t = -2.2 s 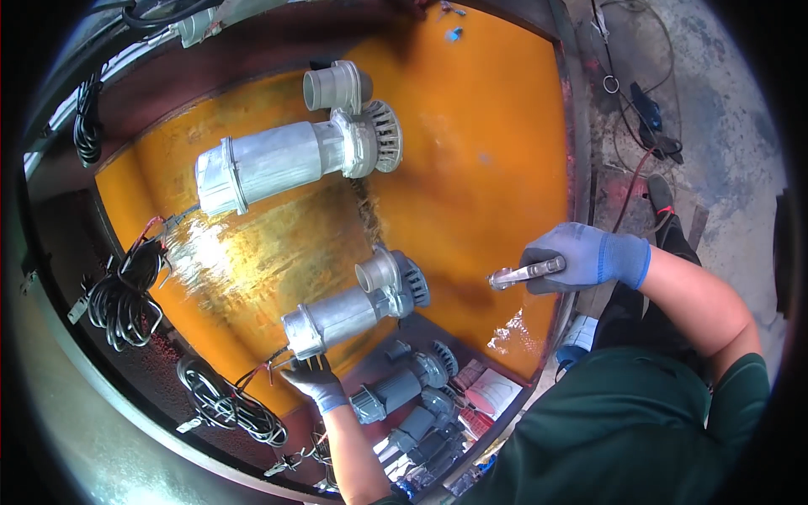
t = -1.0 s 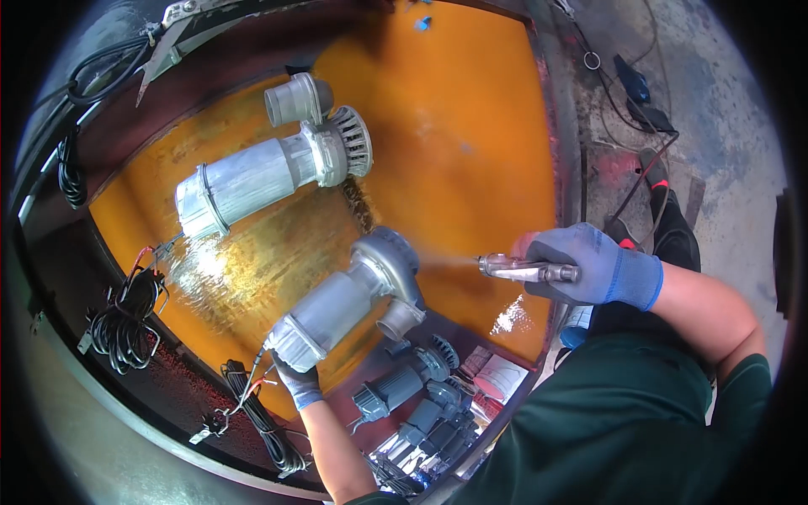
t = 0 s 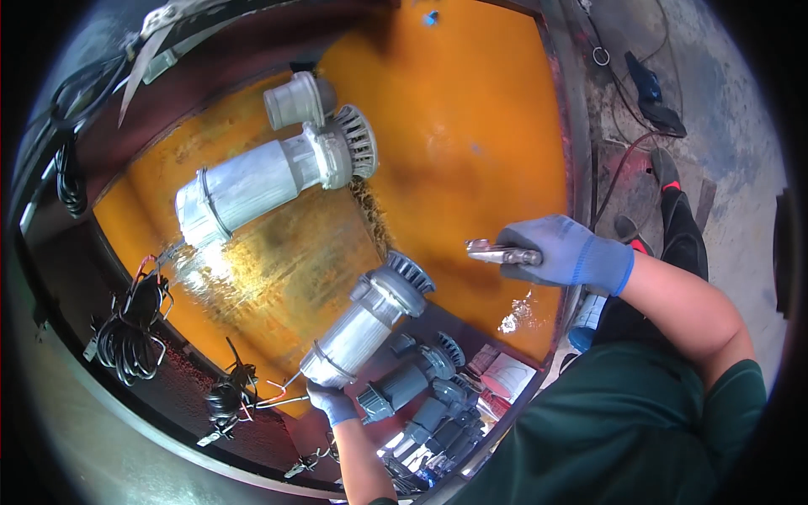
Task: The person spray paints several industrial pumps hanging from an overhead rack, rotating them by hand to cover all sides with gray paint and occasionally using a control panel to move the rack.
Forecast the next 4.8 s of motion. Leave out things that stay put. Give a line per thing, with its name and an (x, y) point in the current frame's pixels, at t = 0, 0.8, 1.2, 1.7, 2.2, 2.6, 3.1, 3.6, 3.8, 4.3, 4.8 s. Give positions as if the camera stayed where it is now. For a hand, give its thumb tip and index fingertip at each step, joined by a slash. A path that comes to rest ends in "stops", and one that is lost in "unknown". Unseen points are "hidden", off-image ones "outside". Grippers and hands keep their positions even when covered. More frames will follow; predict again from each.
metal paint spray gun: (502, 254) (550, 269) (551, 261) (544, 259) (470, 314) (391, 387) (413, 413) (403, 369) (415, 359) (454, 422) (462, 404)
silver and gray submersible pump: (366, 323) (353, 324) (359, 327) (360, 320) (362, 303) (367, 296) (366, 289) (361, 297) (350, 319) (358, 317) (345, 307)
coiled black power cable: (230, 396) (218, 398) (222, 392) (225, 394) (244, 383) (256, 349) (245, 320) (257, 338) (253, 354) (254, 361) (253, 372)
left hand: (306, 373)/(312, 358) (326, 353)/(306, 343) (330, 356)/(309, 347) (327, 348)/(307, 337) (303, 352)/(300, 333) (317, 331)/(312, 322) (312, 319)/(307, 315) (300, 326)/(303, 316) (304, 348)/(304, 335) (306, 333)/(303, 328) (295, 336)/(289, 321)
right hand: (504, 271)/(512, 252) (556, 284)/(561, 274) (550, 279)/(553, 272) (542, 273)/(553, 265) (483, 331)/(491, 312) (407, 404)/(406, 389) (423, 425)/(419, 413) (417, 379)/(407, 366) (426, 377)/(430, 359) (462, 430)/(459, 418) (477, 423)/(480, 409)

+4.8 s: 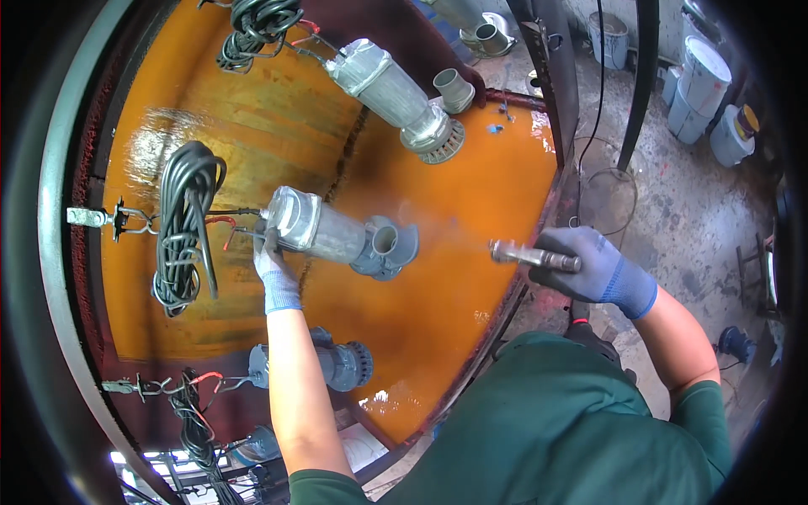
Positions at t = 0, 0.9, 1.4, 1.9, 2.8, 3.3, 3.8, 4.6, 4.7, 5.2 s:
metal paint spray gun: (534, 258) (479, 270) (474, 309) (461, 289) (451, 277) (451, 281) (440, 232) (425, 236) (439, 260) (380, 189)
silver and gray submersible pump: (338, 235) (339, 241) (343, 236) (339, 234) (335, 239) (336, 246) (345, 255) (345, 252) stops
coiled black power cable: (187, 223) (175, 293) (178, 272) (182, 278) (187, 260) (185, 206) (193, 183) (194, 201) (193, 204) (200, 203)
left hand: (273, 223)/(268, 211) (281, 227)/(265, 223) (284, 229)/(271, 220) (291, 228)/(273, 219) (290, 231)/(275, 213) (291, 254)/(277, 239) (291, 252)/(283, 247) (270, 255)/(270, 245) stops
right hand: (536, 283)/(545, 265) (485, 295)/(496, 278) (484, 315)/(492, 297) (479, 298)/(475, 275) (460, 290)/(465, 274) (462, 286)/(465, 265) (453, 257)/(461, 234) (439, 252)/(447, 232) (446, 263)/(454, 244) (391, 207)/(398, 179)

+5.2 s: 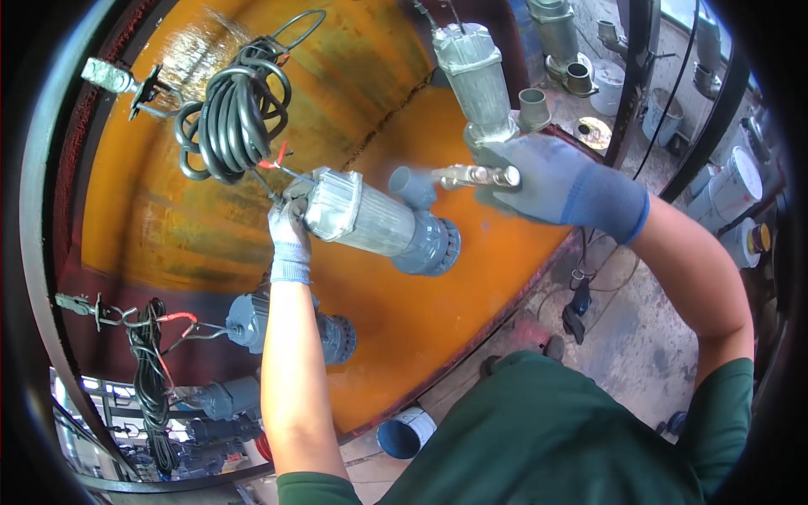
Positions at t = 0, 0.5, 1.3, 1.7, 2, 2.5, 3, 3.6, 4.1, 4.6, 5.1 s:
metal paint spray gun: (477, 177) (460, 159) (439, 146) (480, 133) (494, 182) (436, 206) (524, 287) (567, 287) (566, 263) (556, 296) (557, 289)
silver and gray submersible pump: (380, 222) (343, 228) (343, 227) (372, 200) (378, 196) (360, 218) (384, 203) (428, 186) (417, 198) (400, 205) (393, 202)
coiled black power cable: (236, 117) (224, 137) (249, 106) (263, 115) (240, 150) (198, 215) (205, 208) (219, 182) (215, 190) (196, 204) (192, 183)
left hand: (298, 201)/(300, 189) (138, 189)/(130, 150) (180, 212)/(161, 192) (153, 204)/(137, 179) (167, 204)/(171, 159) (168, 258)/(169, 224) (224, 249)/(176, 192) (246, 224)/(190, 169) (236, 225)/(193, 171) (169, 254)/(155, 216) (151, 250)/(148, 229)
right hand: (486, 199)/(497, 174) (470, 177)/(477, 161) (448, 166)/(475, 155) (485, 157)/(508, 155) (504, 198)/(514, 188) (451, 231)/(465, 221) (536, 297)/(532, 287) (572, 301)/(566, 285) (561, 288)/(562, 280) (556, 307)/(557, 301) (558, 301)/(559, 299)

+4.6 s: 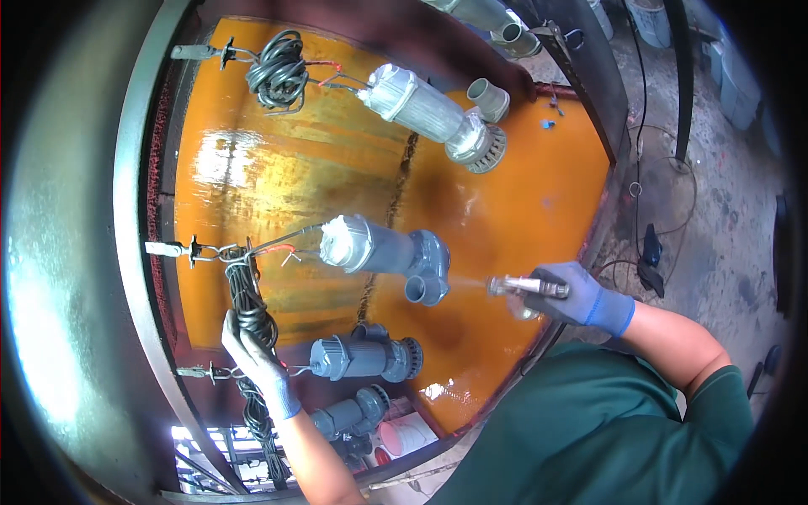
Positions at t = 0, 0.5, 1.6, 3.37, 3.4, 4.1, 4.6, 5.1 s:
metal paint spray gun: (528, 288) (543, 276) (543, 279) (542, 284) (540, 292) (514, 303) (535, 266) (539, 291)
silver and gray submersible pump: (384, 251) (395, 242) (390, 260) (397, 267) (397, 267) (395, 260) (397, 271) (399, 271)
coiled black power cable: (249, 299) (247, 283) (240, 256) (246, 209) (245, 209) (242, 203) (246, 215) (243, 221)
left hand: (241, 331)/(229, 312) (235, 329)/(230, 317) (237, 304)/(231, 304) (241, 223)/(221, 208) (237, 219)/(220, 205) (236, 205)/(226, 192) (241, 213)/(244, 205) (219, 230)/(227, 214)
right hand: (527, 300)/(533, 292) (544, 289)/(550, 285) (541, 300)/(540, 281) (547, 292)/(551, 283) (547, 300)/(551, 289) (521, 310)/(527, 290) (536, 292)/(544, 279) (543, 302)/(552, 290)

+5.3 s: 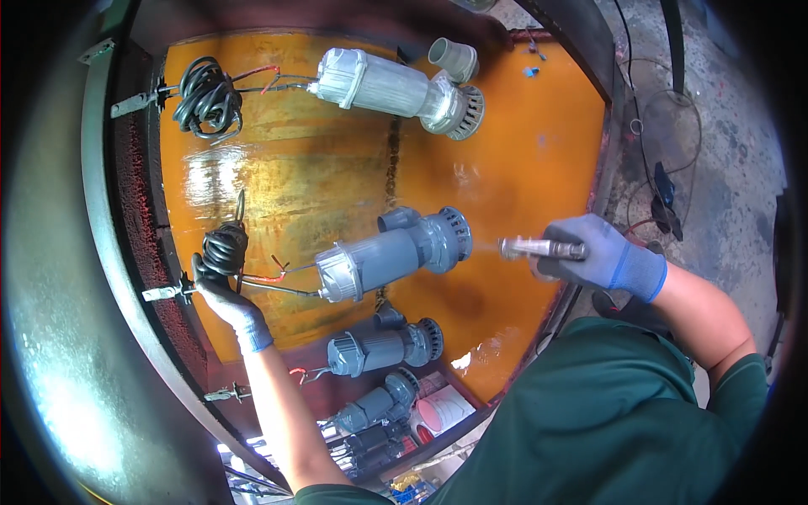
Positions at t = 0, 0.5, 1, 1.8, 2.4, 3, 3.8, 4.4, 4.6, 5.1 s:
metal paint spray gun: (542, 249) (531, 252) (523, 230) (508, 275) (484, 263) (464, 296) (525, 257) (522, 273) (513, 255) (534, 260)
coiled black power cable: (225, 250) (229, 256) (234, 261) (233, 258) (235, 261) (238, 260) (238, 263) (240, 264) (240, 265) (239, 272)
left hand: (195, 275)/(196, 253) (206, 296)/(200, 280) (219, 316)/(213, 298) (228, 323)/(226, 303) (229, 330)/(230, 306) (234, 330)/(232, 308) (241, 347)/(231, 332) (243, 346)/(232, 332) (243, 347)/(233, 332) (240, 362)/(223, 361)
right hand: (546, 271)/(554, 258) (536, 264)/(541, 253) (522, 259)/(528, 249) (515, 290)/(522, 275) (483, 288)/(491, 274) (475, 312)/(480, 299) (531, 278)/(538, 268) (528, 288)/(533, 270) (514, 280)/(525, 263) (542, 282)/(545, 259)

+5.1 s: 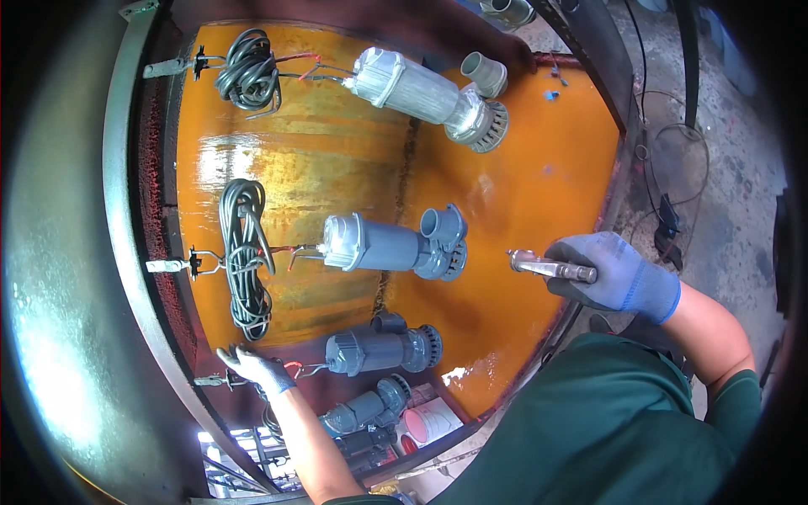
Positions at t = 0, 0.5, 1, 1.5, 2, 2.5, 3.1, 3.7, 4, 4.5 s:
metal paint spray gun: (550, 268) (542, 304) (526, 280) (539, 250) (546, 235) (477, 196) (419, 254) (441, 248) (356, 329) (365, 314)
silver and gray submersible pump: (393, 246) (393, 248) (389, 246) (385, 245) (393, 239) (321, 294) (329, 298) (379, 261) (385, 258) (385, 253)
coiled black power cable: (246, 258) (243, 257) (249, 257) (253, 294) (253, 307) (239, 321) (242, 313) (252, 272) (254, 253) (254, 231)
left hand: (236, 349)/(218, 346) (213, 286)/(192, 262) (222, 279)/(213, 254) (224, 300)/(240, 277) (232, 349)/(229, 328) (270, 355)/(252, 322) (277, 346)/(253, 335) (265, 327)/(249, 325) (261, 315)/(251, 310) (259, 292)/(246, 289)
right hand: (557, 289)/(560, 267) (551, 312)/(558, 292) (529, 299)/(541, 281) (542, 266)/(550, 250) (544, 255)/(552, 250) (491, 247)/(489, 215) (436, 288)/(432, 253) (462, 292)/(452, 232) (374, 364)/(367, 326) (377, 340)/(358, 290)

